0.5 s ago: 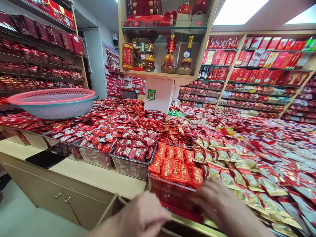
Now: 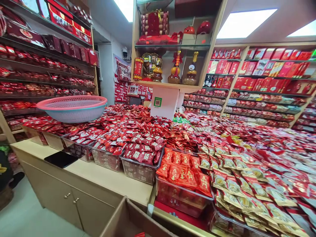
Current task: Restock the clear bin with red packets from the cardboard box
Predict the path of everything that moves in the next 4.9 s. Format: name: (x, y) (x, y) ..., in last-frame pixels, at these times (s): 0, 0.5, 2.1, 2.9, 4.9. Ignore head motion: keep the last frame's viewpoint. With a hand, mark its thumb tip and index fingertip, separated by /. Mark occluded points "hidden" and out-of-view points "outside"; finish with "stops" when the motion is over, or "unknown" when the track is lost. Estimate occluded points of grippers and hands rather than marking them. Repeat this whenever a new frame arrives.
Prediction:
red packet with gold lettering: hidden outside (176, 186) (168, 148) (167, 148)

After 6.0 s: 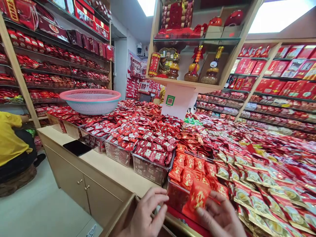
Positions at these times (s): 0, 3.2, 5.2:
red packet with gold lettering: hidden outside (224, 206)
left hand: (163, 207)/(168, 200) outside/(188, 223) (173, 213)/(175, 219)

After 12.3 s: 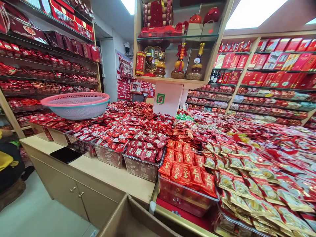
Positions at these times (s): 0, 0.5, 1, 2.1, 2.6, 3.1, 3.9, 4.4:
red packet with gold lettering: hidden hidden (188, 217) (177, 224) (176, 226) (206, 193) (198, 158) (198, 159)

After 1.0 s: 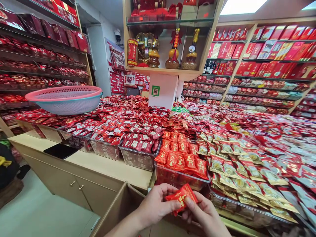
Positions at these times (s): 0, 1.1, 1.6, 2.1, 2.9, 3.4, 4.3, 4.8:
red packet with gold lettering: (182, 198) (172, 205) (171, 207) (198, 177) (192, 147) (192, 147) (193, 147) (194, 143)
left hand: (184, 209)/(181, 195) (172, 204)/(170, 191) (168, 194)/(169, 191) (165, 192)/(167, 197) (168, 197)/(167, 199) (169, 197)/(167, 199) (172, 182)/(173, 176) (193, 141)/(191, 134)

